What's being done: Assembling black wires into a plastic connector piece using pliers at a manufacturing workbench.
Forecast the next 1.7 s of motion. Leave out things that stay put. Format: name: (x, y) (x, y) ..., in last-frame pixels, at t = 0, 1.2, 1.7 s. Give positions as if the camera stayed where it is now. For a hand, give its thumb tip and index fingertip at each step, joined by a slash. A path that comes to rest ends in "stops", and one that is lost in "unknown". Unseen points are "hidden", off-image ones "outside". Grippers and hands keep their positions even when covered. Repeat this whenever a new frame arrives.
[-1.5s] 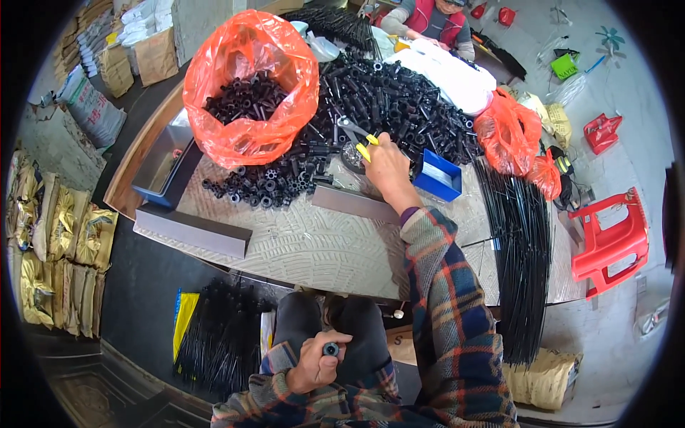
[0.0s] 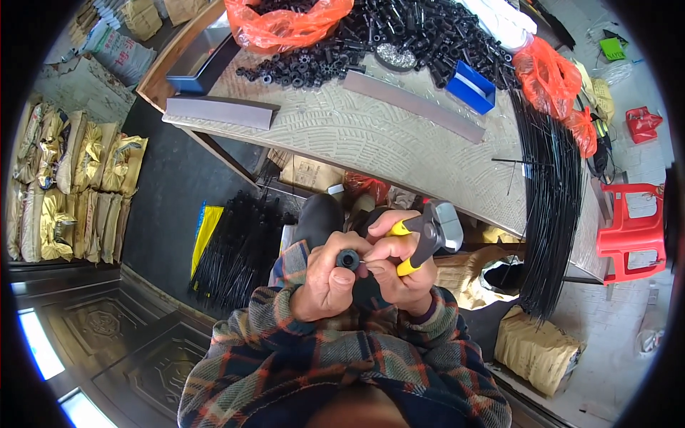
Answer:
yellow-handled pliers: (427, 235) (424, 236) (397, 249)
black plastic connector with wire bundle: (347, 260) (341, 257) (319, 237)
small metal pin: (363, 261) (357, 258) (333, 239)
left hand: (350, 280)/(365, 246) (342, 276)/(355, 242) (308, 252)/(344, 233)
right hand: (358, 266)/(366, 256) (348, 259)/(354, 251) (414, 250)/(413, 242)

